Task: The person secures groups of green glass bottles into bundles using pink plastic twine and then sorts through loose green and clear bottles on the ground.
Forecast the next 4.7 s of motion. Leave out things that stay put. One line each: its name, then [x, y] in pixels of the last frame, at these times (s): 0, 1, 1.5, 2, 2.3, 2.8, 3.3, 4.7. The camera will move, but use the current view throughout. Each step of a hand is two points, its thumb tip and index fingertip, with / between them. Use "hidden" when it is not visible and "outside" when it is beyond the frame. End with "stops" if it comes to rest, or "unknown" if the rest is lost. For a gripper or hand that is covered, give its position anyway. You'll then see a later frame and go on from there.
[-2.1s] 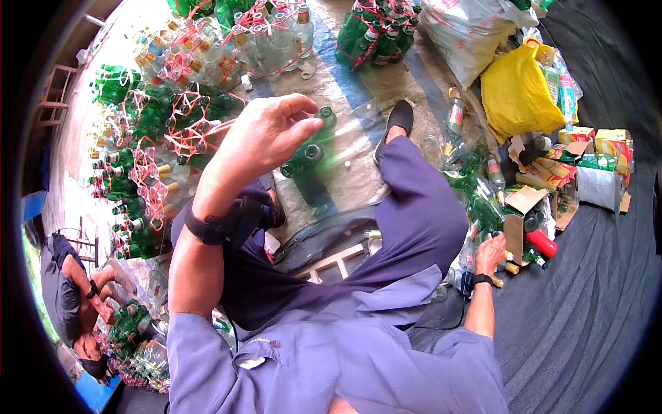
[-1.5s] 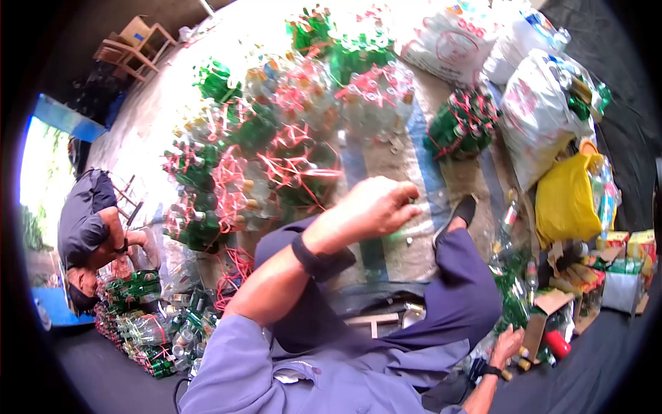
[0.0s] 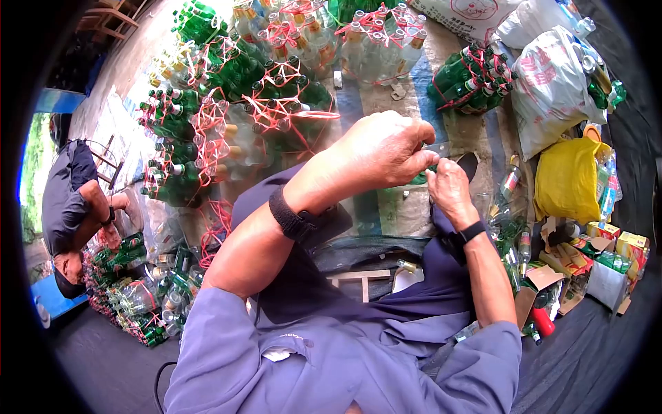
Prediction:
green glass bottle: [419, 176] [405, 175] stops
left hand: [432, 156]/[424, 139] [434, 156]/[429, 142] [437, 156]/[430, 143] [442, 160]/[436, 146] [444, 161]/[437, 146] [440, 166]/[437, 150] [441, 166]/[441, 149] [425, 143]/[419, 126]
right hand: [429, 171]/[439, 168] [415, 177]/[422, 176] [418, 173]/[422, 177] [426, 179]/[429, 177] [452, 169]/[461, 167] [514, 230]/[519, 232] [500, 249]/[503, 250] [530, 287]/[532, 295]

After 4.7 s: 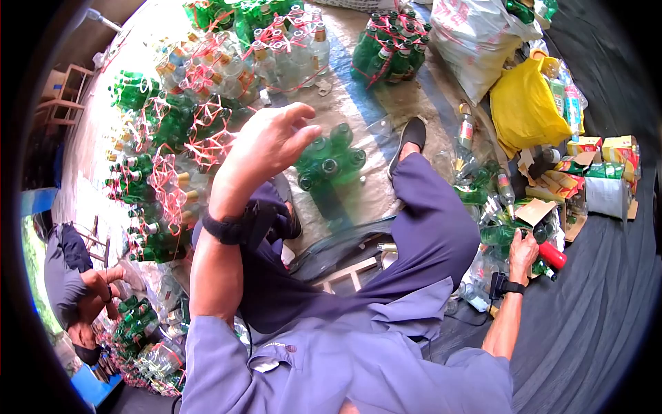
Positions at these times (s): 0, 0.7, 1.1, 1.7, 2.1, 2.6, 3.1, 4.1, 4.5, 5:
green glass bottle: [501, 235] [427, 175] [343, 200] [320, 197] [318, 195] [319, 193] [320, 198] stops
left hand: [316, 127]/[309, 113] [305, 127]/[298, 113] [309, 129]/[301, 116] [315, 136]/[307, 121] [315, 136]/[306, 121] [319, 136]/[310, 121] [318, 135]/[314, 119] [331, 136]/[326, 120] [338, 139]/[336, 119] [337, 140]/[335, 121]
right hand: [518, 227]/[524, 233] [450, 179]/[463, 170] [344, 201]/[359, 196] [319, 206]/[330, 200] [317, 206]/[327, 202] [313, 207]/[327, 203] [328, 207]/[333, 205] [473, 181]/[480, 182] [470, 179]/[476, 186] [479, 178]/[480, 186]

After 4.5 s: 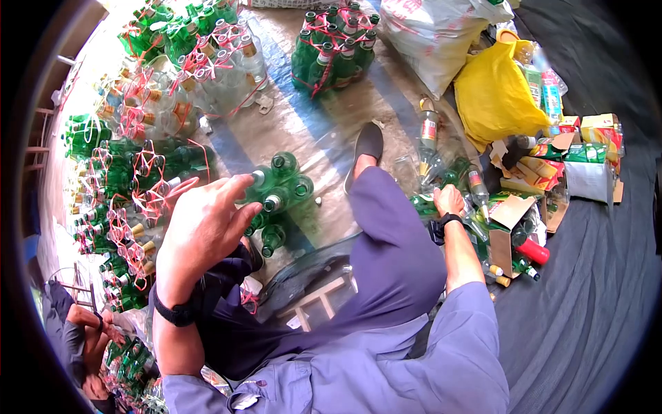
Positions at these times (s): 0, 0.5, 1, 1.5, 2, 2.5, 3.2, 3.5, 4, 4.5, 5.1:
green glass bottle: [459, 172] [456, 173] [461, 184] [469, 178] [402, 189] [298, 235] [293, 222] [292, 224] [295, 224] [294, 223] [290, 241]
left hand: [253, 206]/[248, 179] [253, 207]/[247, 181] [251, 212]/[245, 186] [244, 214]/[235, 191] [231, 214]/[219, 194] [221, 220]/[207, 204] [226, 222]/[214, 203] [230, 222]/[216, 205] [232, 222]/[217, 208] [229, 219]/[217, 198] [236, 215]/[229, 190]
right hand: [436, 187]/[443, 193] [446, 184]/[448, 192] [470, 182]/[472, 193] [486, 182]/[492, 190] [439, 209]/[447, 202] [298, 245]/[315, 245] [284, 236]/[298, 234] [284, 242]/[296, 232] [296, 240]/[296, 226] [296, 241]/[295, 228] [293, 240]/[298, 239]

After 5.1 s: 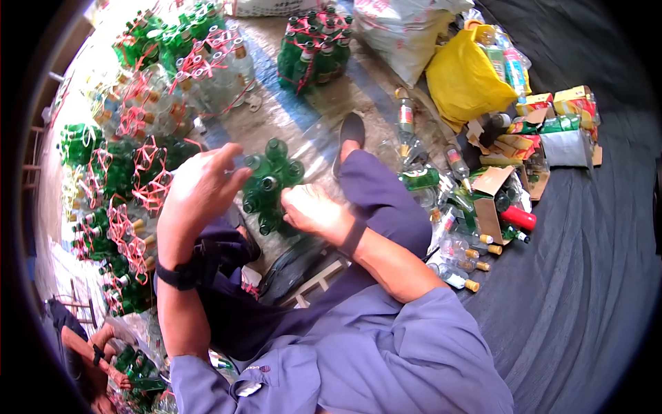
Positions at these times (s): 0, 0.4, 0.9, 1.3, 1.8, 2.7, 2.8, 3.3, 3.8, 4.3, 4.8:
green glass bottle with label: [420, 179] [420, 179] [420, 179] [421, 177] [433, 171] [440, 156] [427, 148] [313, 184] [292, 192] [300, 187] [303, 184]
left hand: [244, 171]/[238, 151] [252, 175]/[246, 154] [262, 174]/[256, 150] [261, 175]/[259, 152] [262, 178]/[257, 155] [247, 185]/[240, 162] [246, 184]/[239, 162] [243, 183]/[235, 163] [248, 189]/[238, 172] [253, 192]/[241, 177] [253, 192]/[241, 178]
right hand: [291, 207]/[295, 206] [403, 141]/[411, 140] [384, 183]/[383, 181] [384, 185]/[383, 181] [409, 185]/[408, 177] [442, 156]/[446, 146] [442, 148]/[444, 137] [338, 173]/[336, 161] [314, 190]/[309, 179] [315, 187]/[312, 174] [309, 178]/[314, 167]

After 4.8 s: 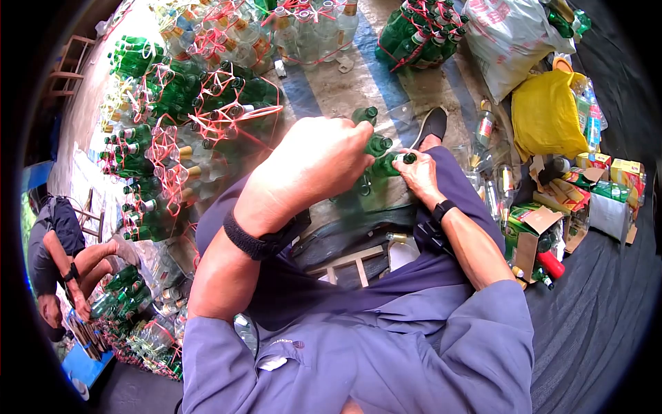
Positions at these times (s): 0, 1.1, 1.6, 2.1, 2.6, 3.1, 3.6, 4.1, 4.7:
green glass bottle with label: [390, 164] [374, 166] stops
left hand: [364, 159]/[354, 139] [365, 155]/[361, 130] [372, 157]/[367, 133] [373, 157]/[368, 133] [375, 157]/[377, 128] [378, 146]/[378, 123] [370, 149]/[367, 130] [293, 171]/[296, 146] [255, 192]/[258, 173]
right hand: [396, 159]/[401, 149] [380, 167]/[389, 153] [384, 175]/[392, 160] [386, 173]/[400, 175] [393, 163]/[419, 158] [449, 169]/[460, 146] [459, 277]/[466, 268] [412, 298]/[418, 291] [430, 274]/[430, 265]

